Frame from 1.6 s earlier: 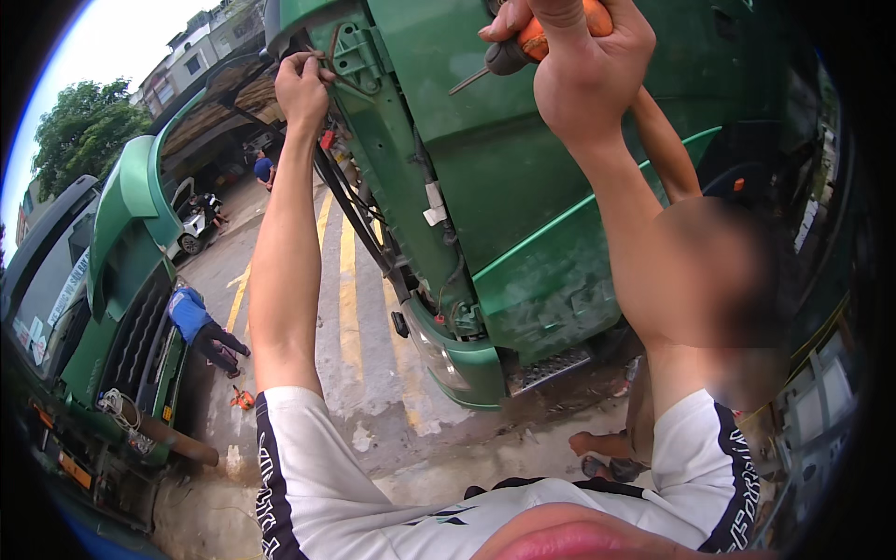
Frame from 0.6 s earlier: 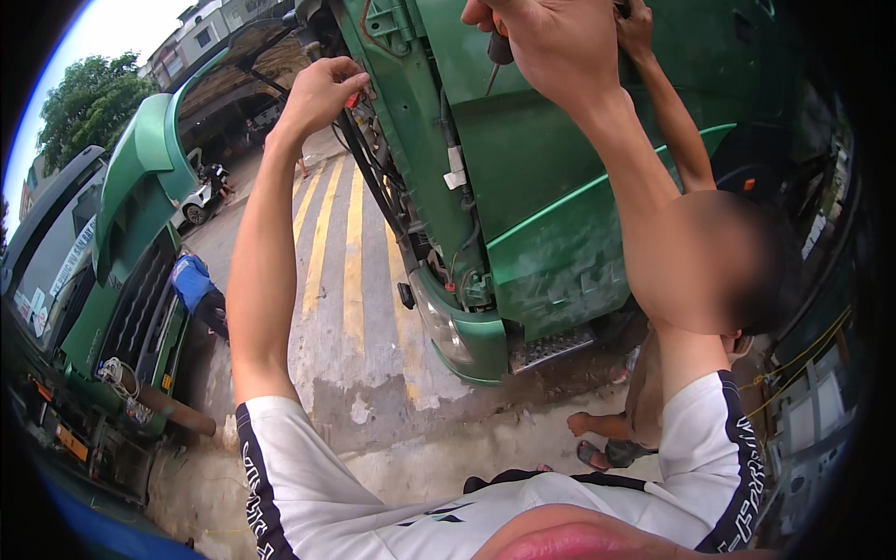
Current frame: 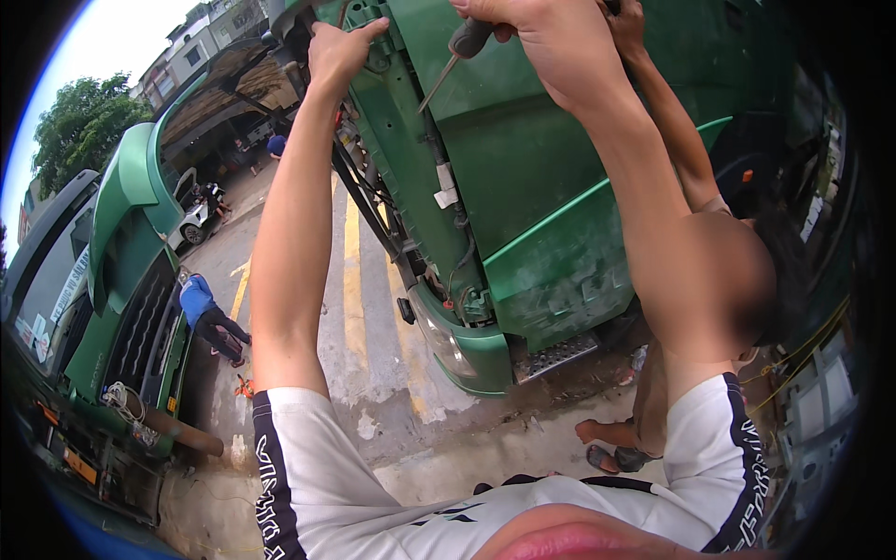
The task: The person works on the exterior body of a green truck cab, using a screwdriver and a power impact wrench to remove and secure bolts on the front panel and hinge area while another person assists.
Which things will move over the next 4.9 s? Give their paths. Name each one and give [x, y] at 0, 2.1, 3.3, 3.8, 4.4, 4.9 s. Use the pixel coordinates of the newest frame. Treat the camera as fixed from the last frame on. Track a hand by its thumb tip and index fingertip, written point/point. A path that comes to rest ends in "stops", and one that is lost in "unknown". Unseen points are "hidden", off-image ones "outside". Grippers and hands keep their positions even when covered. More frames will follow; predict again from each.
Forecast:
orange-handled screwdriver: [472, 36] [496, 548] hidden hidden hidden hidden
worn orange cordless impact wrench: hidden [590, 514] [545, 490] [471, 427] [523, 411] [537, 408]
left hand: [390, 25]/[331, 33] [430, 454]/[433, 452] [500, 480]/[503, 474] [470, 407]/[494, 429] [488, 332]/[481, 324] [476, 326]/[473, 328]
right hand: outside [508, 541]/[505, 546] [531, 499]/[545, 503] [446, 449]/[479, 435] [510, 414]/[519, 412] [529, 416]/[537, 411]

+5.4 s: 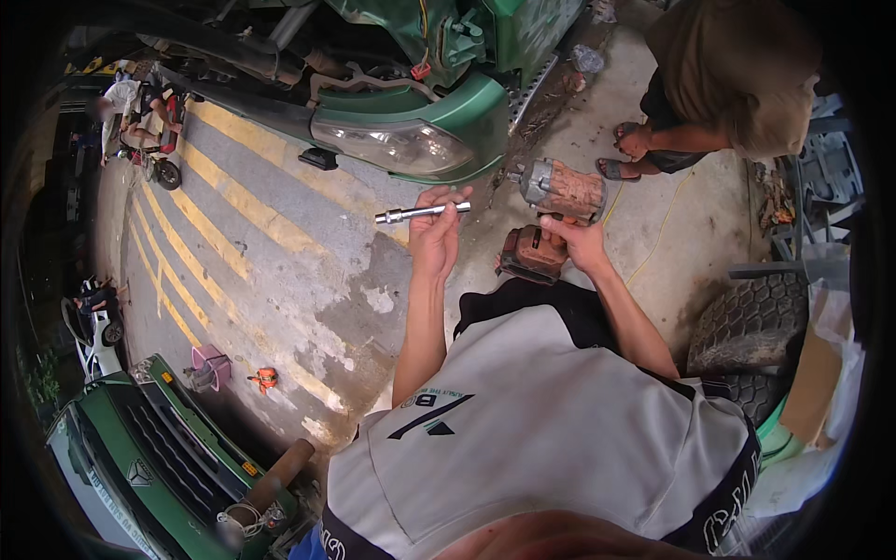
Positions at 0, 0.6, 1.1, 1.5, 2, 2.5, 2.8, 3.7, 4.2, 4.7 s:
worn orange cordless impact wrench: [557, 203] [587, 217] [596, 205] [595, 210] [588, 206] [579, 206] [584, 210] [597, 211] [576, 176] [616, 139]
chrome socket extension bar: [423, 211] [497, 165] [550, 188] [564, 218] [539, 205] [544, 205] [548, 202] [536, 167] [493, 131] [496, 87]
small metal bit socket: hidden hidden hidden hidden hidden hidden hidden [502, 129] [476, 95] [495, 71]
left hand: [451, 203]/[448, 182] [519, 156]/[521, 162] [548, 174]/[560, 163] [463, 97]/[458, 92] [461, 124]/[458, 116] [484, 116]/[476, 110] [538, 124]/[523, 121] [511, 120]/[520, 120] [464, 93]/[469, 93] [432, 61]/[447, 61]
right hand: [543, 218]/[547, 212] [548, 230]/[559, 204] [572, 229]/[555, 223] [581, 238]/[563, 236] [563, 236]/[551, 228] [561, 233]/[550, 226] [572, 235]/[556, 229] [550, 232]/[540, 219] [522, 222]/[535, 190] [545, 166]/[551, 157]

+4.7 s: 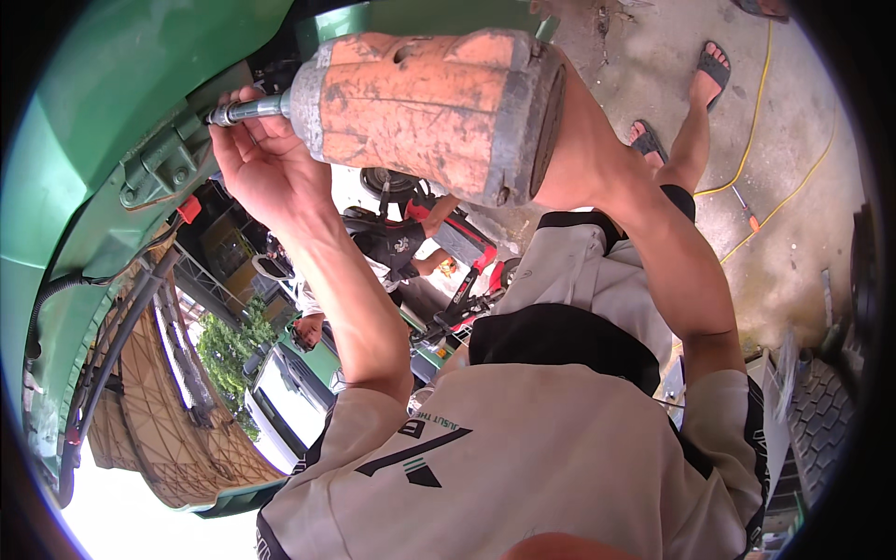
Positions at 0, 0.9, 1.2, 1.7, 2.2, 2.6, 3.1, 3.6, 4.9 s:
worn orange cordless impact wrench: [427, 115] [433, 74] [433, 77] [482, 68] [486, 58] [483, 65] [468, 75] [466, 65] [515, 51]
chrome socket extension bar: [258, 108] [253, 99] [257, 99] [286, 87] [298, 69] [320, 59] [311, 58] [310, 47] [351, 24]
small metal bit socket: [218, 116] [209, 124] [210, 124] [231, 113] [242, 95] [272, 78] [266, 73] [267, 64] [302, 37]
left hand: [209, 137]/[223, 105] [219, 133]/[222, 98] [222, 130]/[224, 91] [236, 123]/[226, 94] [247, 105]/[236, 78] [281, 119]/[278, 102] [252, 160]/[257, 129] [306, 139]/[313, 115] [270, 100]/[285, 85]
right hand: [459, 148]/[466, 116] [424, 167]/[409, 88] [401, 169]/[402, 92] [445, 146]/[435, 87] [444, 126]/[433, 74] [463, 125]/[437, 90] [445, 131]/[433, 93] [447, 123]/[431, 75] [481, 100]/[468, 63]

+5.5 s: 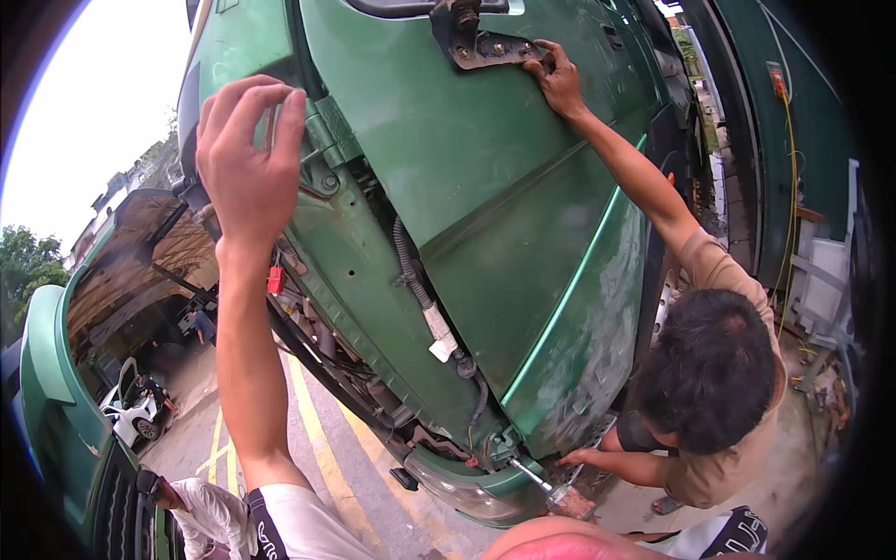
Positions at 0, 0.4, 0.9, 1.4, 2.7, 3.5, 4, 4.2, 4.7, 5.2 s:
left hand: [300, 97]/[291, 94] outside unknown
right hand: [529, 59]/[543, 41] [521, 56]/[535, 40] [554, 516]/[552, 506] [556, 516]/[556, 506] [565, 513]/[559, 506] [564, 515]/[559, 507] [571, 514]/[560, 504] [569, 515]/[557, 508] [565, 517]/[557, 510] [561, 513]/[554, 507]

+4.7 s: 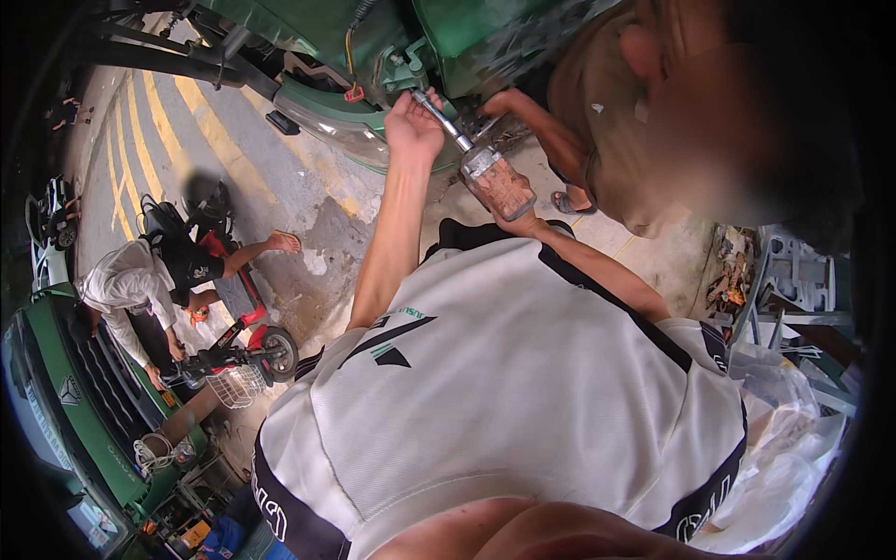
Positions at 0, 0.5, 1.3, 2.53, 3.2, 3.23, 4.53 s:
worn orange cordless impact wrench: [496, 183] [495, 184] [511, 187] [517, 188] [515, 183] [515, 182] [507, 193]
chrome socket extension bar: [445, 122] [445, 126] [465, 129] [452, 128] [449, 122] [449, 122] [452, 129]
left hand: [402, 93]/[417, 88] [405, 95]/[420, 81] [442, 77]/[445, 66] [418, 113]/[425, 81] [413, 108]/[416, 70] [412, 109]/[415, 70] [433, 104]/[445, 105]
right hand: [478, 195]/[471, 184] [476, 189]/[468, 179] [487, 187]/[499, 169] [491, 196]/[488, 181] [496, 191]/[493, 173] [497, 191]/[492, 173] [486, 196]/[487, 178]

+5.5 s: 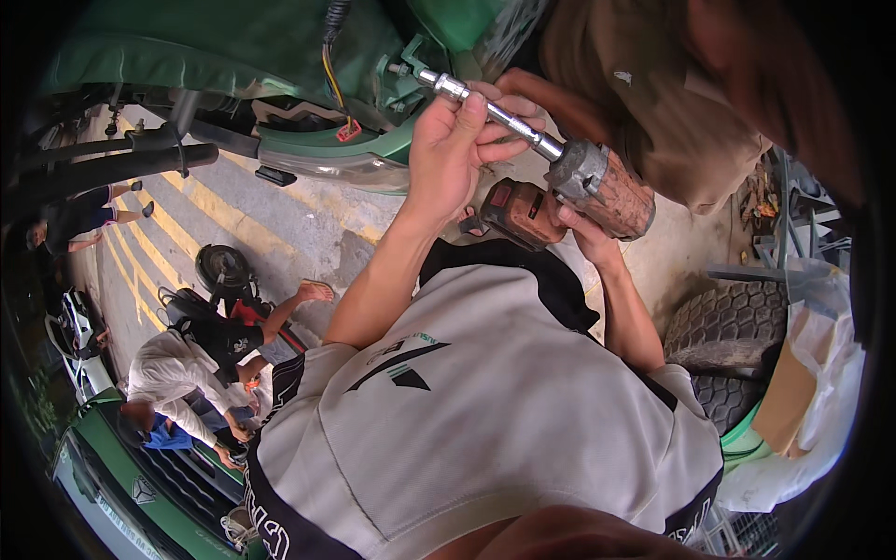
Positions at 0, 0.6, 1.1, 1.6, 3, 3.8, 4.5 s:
worn orange cordless impact wrench: [591, 195] [594, 171] [592, 175] [583, 171] [595, 243] [663, 232] [673, 292]
chrome socket extension bar: [504, 118] [489, 105] [481, 107] [475, 102] [482, 231] [551, 213] [561, 355]
small metal bit socket: [426, 77] [408, 76] [405, 80] [402, 75] [377, 231] [431, 221] [470, 417]
left hand: [469, 91]/[498, 95] [443, 91]/[467, 94] [479, 115]/[503, 90] [461, 103]/[493, 87] [489, 257]/[498, 232] unknown
right hand: [554, 210]/[552, 190] [555, 194]/[556, 158] [548, 199]/[552, 165] [546, 181]/[542, 152] [577, 292]/[568, 260] [642, 285]/[630, 266] [654, 337]/[647, 316]

